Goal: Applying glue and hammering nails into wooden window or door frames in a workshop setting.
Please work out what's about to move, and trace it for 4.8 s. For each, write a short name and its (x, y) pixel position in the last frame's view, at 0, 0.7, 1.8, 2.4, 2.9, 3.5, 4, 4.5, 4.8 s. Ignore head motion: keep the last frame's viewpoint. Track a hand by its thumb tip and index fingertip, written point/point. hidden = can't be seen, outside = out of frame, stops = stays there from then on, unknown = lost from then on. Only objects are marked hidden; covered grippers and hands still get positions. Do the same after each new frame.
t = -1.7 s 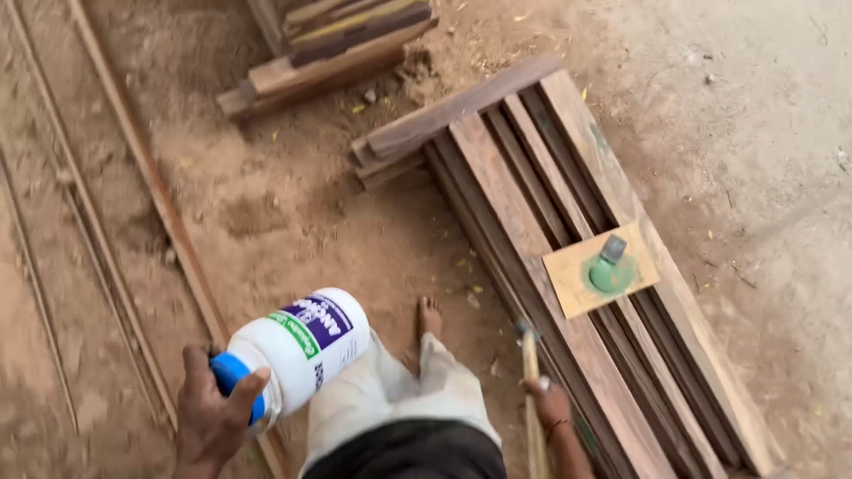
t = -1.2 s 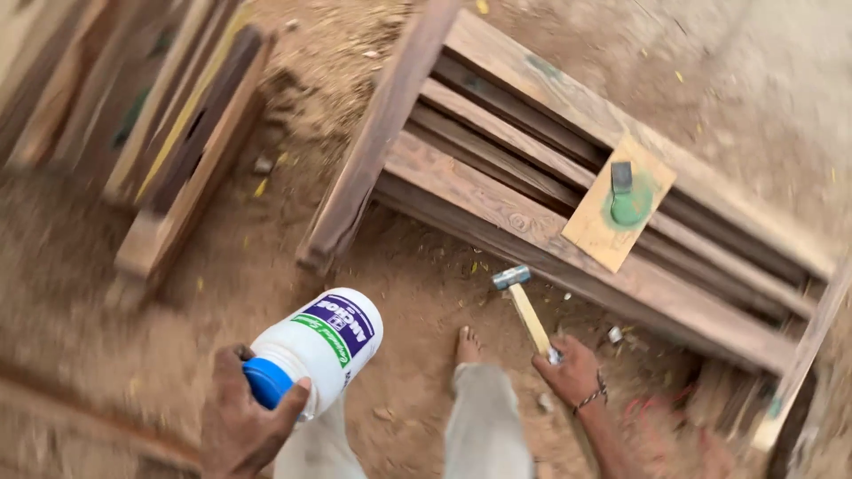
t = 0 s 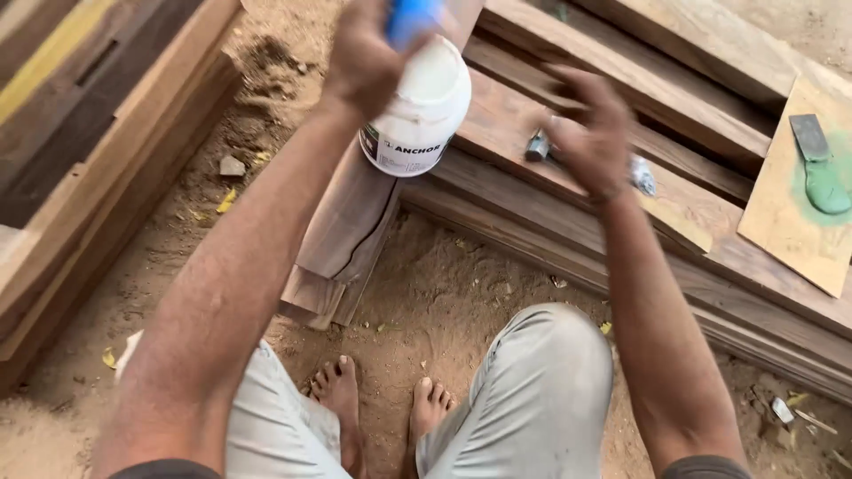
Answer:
white Anchor glue jar: (414, 109) (407, 94) (179, 63) (177, 95) (220, 76) outside (466, 18) (458, 42) (458, 42)
blue jar lid: (414, 17) (280, 207) (296, 224) stops
left hand: (425, 26)/outside (270, 147)/(260, 155) (127, 96)/(202, 39) (127, 120)/(189, 59) (157, 104)/(230, 42) outside outside/(464, 15) (345, 269)/(360, 282) (349, 270)/(373, 287)
right hand: (533, 114)/(557, 67) (383, 125)/(474, 5) (393, 186)/(361, 181) (357, 210)/(294, 146) (333, 230)/(333, 130) (558, 124)/(507, 79) (525, 168)/(493, 148) (424, 219)/(404, 152) (408, 234)/(403, 163)

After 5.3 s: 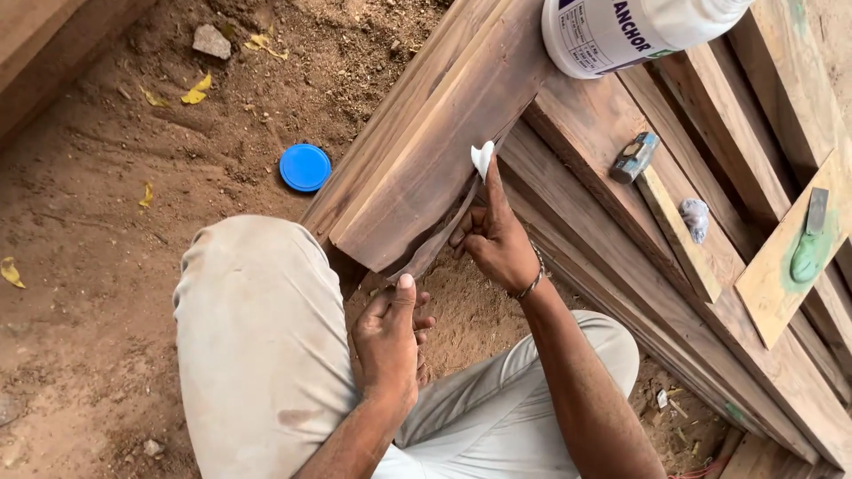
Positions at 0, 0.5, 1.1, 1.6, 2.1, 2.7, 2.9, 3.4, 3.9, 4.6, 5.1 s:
white Anchor glue jar: (632, 32) (632, 32) (632, 32) (632, 32) (632, 32) (632, 32) (632, 32) (632, 32) (632, 32) (621, 93) (688, 115)
left hand: (405, 281)/(420, 300) (405, 282)/(417, 287) (385, 275)/(406, 284) (387, 273)/(401, 278) (382, 272)/(399, 277) (393, 273)/(406, 283) (390, 275)/(404, 286) (391, 273)/(408, 289) (452, 310)/(472, 328) (605, 45)/(641, 84) (736, 153)/(682, 102)
right hand: (474, 240)/(496, 151) (489, 246)/(492, 160) (516, 176)/(475, 134) (498, 229)/(461, 195) (503, 214)/(462, 194) (477, 267)/(472, 187) (507, 210)/(497, 137) (511, 247)/(467, 194) (693, 63)/outside (547, 181)/(684, 179) (573, 211)/(578, 202)

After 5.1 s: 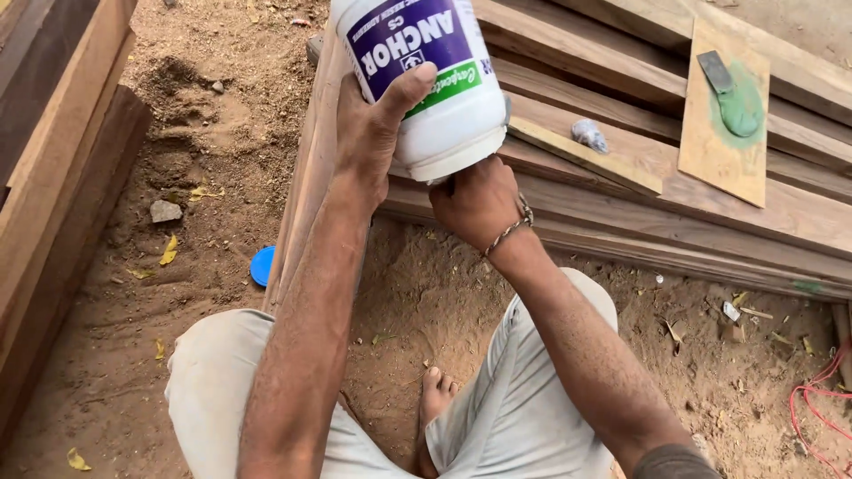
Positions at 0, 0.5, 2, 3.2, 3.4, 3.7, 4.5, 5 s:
left hand: (428, 85)/(423, 71) (417, 77)/(445, 72) (349, 325)/(349, 324) (335, 316)/(346, 310) (335, 317)/(346, 311) (336, 317)/(345, 311) (329, 320)/(344, 305) (329, 317)/(341, 309)
right hand: (439, 183)/(442, 175) (474, 215)/(473, 145) (393, 276)/(364, 209) (404, 281)/(352, 247) (405, 284)/(354, 266) (407, 276)/(351, 253) (386, 324)/(341, 269) (404, 304)/(366, 278)

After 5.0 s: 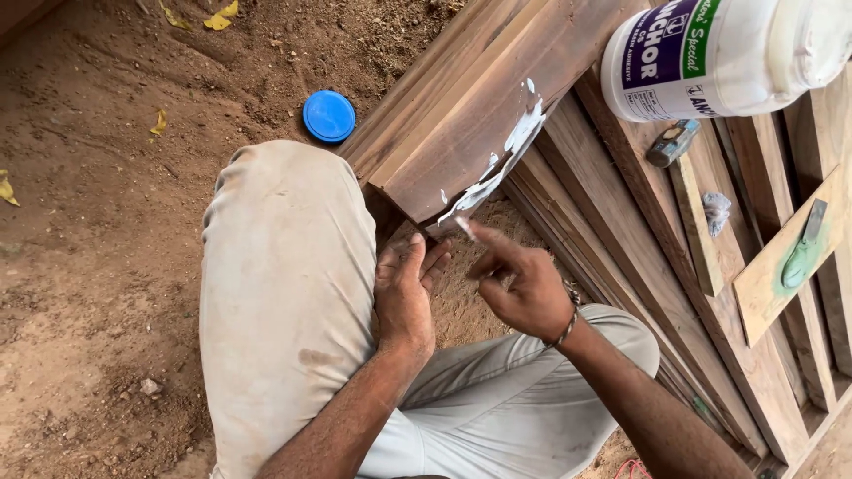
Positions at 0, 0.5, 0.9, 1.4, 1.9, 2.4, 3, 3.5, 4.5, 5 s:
left hand: (416, 239)/(424, 234) (442, 241)/(429, 238) (440, 242)/(429, 240) (439, 242)/(426, 238) (442, 241)/(425, 238) (445, 234)/(422, 233) (522, 176)/(509, 34) (510, 180)/(507, 60) (491, 171)/(495, 60) (502, 166)/(491, 88)
right hand: (490, 270)/(472, 223) (530, 169)/(551, 142) (527, 163)/(564, 124) (537, 143)/(550, 123) (531, 144)/(543, 129) (533, 145)/(537, 130) (535, 145)/(535, 130) (530, 169)/(546, 126) (511, 207)/(493, 182) (477, 246)/(465, 209)

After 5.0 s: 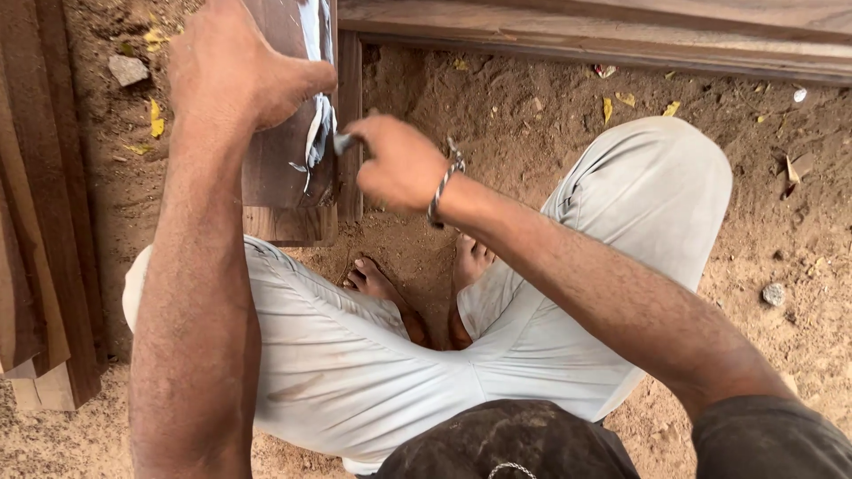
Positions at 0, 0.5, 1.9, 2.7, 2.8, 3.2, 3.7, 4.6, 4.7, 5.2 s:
left hand: (321, 85)/(236, 19) (319, 77)/(250, 30) unknown
right hand: (386, 175)/(344, 149) (377, 206)/(345, 187) (385, 210)/(328, 175) (374, 216)/(299, 165) (374, 217)/(300, 170) (371, 214)/(294, 163) (373, 209)/(302, 161) (360, 201)/(283, 159) (383, 195)/(302, 152) (368, 193)/(300, 174)

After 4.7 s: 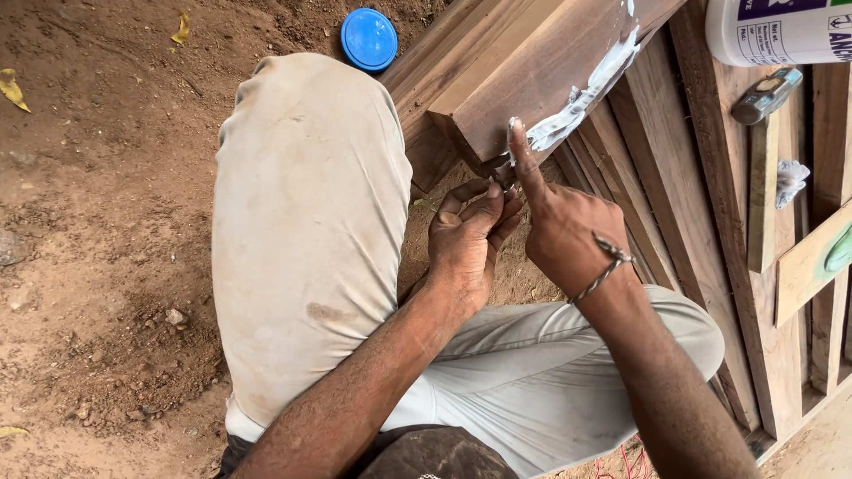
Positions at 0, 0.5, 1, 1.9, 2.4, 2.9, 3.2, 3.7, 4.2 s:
left hand: (499, 193)/(490, 186) (495, 192)/(476, 189) (494, 193)/(475, 190) (497, 193)/(480, 193) (490, 191)/(473, 192) (491, 189)/(471, 189) stops
right hand: (556, 218)/(523, 133) (562, 211)/(523, 150) (559, 219)/(506, 156) (606, 177)/(607, 86) (592, 182)/(579, 93) (561, 211)/(512, 161) (552, 211)/(502, 169) (543, 194)/(501, 155) (575, 185)/(521, 145)

